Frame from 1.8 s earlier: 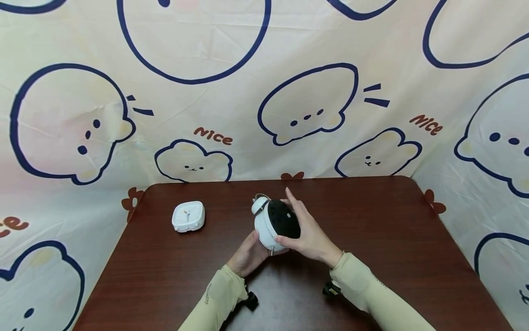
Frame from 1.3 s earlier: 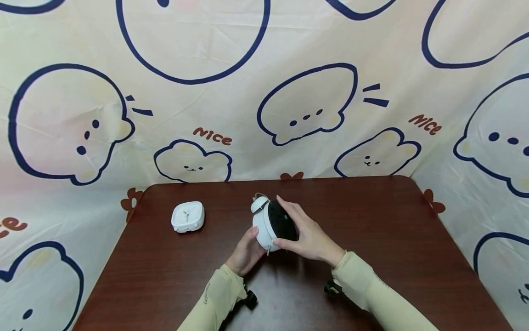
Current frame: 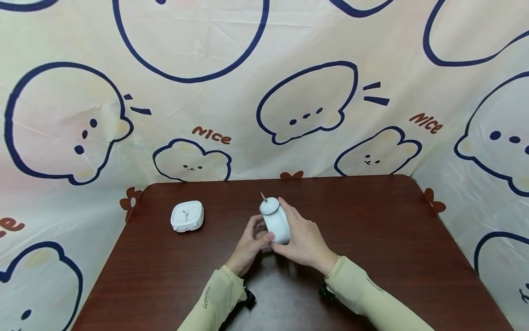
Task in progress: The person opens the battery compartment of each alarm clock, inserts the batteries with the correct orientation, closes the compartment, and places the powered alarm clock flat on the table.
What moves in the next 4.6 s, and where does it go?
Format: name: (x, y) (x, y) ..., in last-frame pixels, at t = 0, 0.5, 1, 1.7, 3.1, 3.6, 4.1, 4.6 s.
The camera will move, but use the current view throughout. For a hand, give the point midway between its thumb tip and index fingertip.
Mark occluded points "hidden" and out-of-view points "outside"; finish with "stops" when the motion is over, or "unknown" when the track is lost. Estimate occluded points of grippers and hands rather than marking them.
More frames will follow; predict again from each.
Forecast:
white twin-bell alarm clock: (276, 222) (283, 220) stops
right hand: (270, 220) (282, 211) (286, 208) (285, 208) (289, 210) stops

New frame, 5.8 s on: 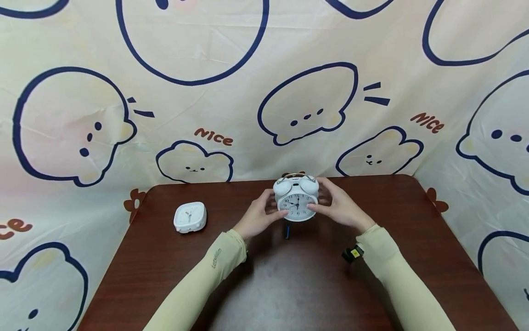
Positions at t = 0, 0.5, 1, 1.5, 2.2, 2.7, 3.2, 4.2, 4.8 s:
white twin-bell alarm clock: (296, 198) (309, 183) (316, 181) (318, 183) stops
left hand: (280, 203) (291, 185) (297, 180) (298, 182) (298, 183) (297, 183) (291, 185) (188, 209) (190, 212)
right hand: (302, 194) (315, 182) (321, 178) (323, 181) (324, 181) (324, 182) (329, 174) (264, 214) (235, 220)

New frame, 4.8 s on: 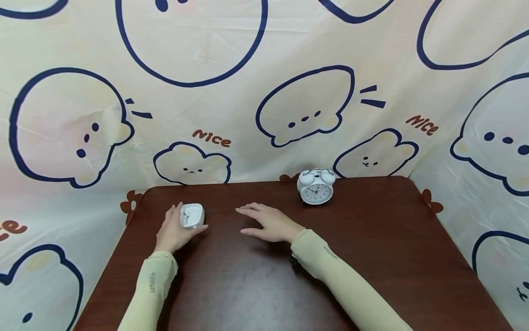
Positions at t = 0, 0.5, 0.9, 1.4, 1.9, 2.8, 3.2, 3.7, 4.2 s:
small white square alarm clock: (192, 216) (196, 216) (218, 214) (236, 216) (256, 213) (273, 217) (270, 214) (274, 218) (276, 219)
left hand: (187, 214) (189, 212) (212, 210) (232, 213) (235, 214) (256, 212) (255, 211) (259, 215) (261, 216)
right hand: (233, 221) (227, 215) (235, 200) (234, 205) (257, 201) (272, 201) (276, 203) (281, 210) (283, 211)

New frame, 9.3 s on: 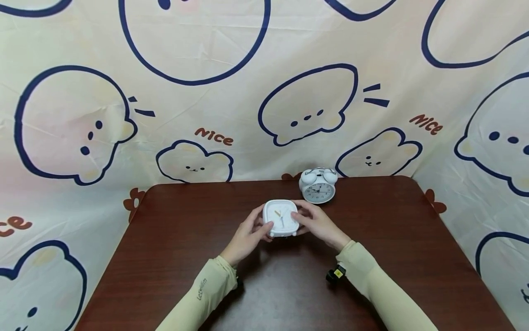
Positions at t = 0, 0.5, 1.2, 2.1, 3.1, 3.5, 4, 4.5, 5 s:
left hand: (266, 213) (265, 215) (267, 220) (265, 217) (265, 222) (264, 222) (269, 223) (270, 219) (270, 209)

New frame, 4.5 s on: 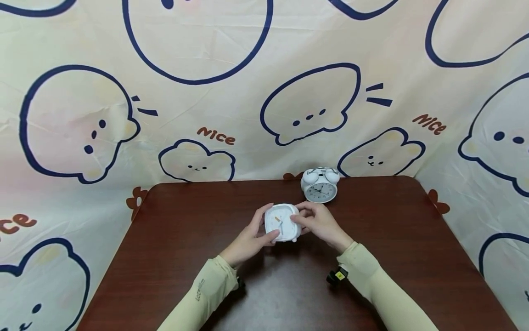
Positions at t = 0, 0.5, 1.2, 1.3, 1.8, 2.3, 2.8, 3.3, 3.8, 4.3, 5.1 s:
left hand: (271, 218) (271, 209) (268, 209) (268, 209) (266, 209) stops
right hand: (285, 214) (282, 212) (276, 217) (275, 219) (277, 217) (280, 216) (280, 216) (280, 217) (278, 218) (275, 224) (279, 228)

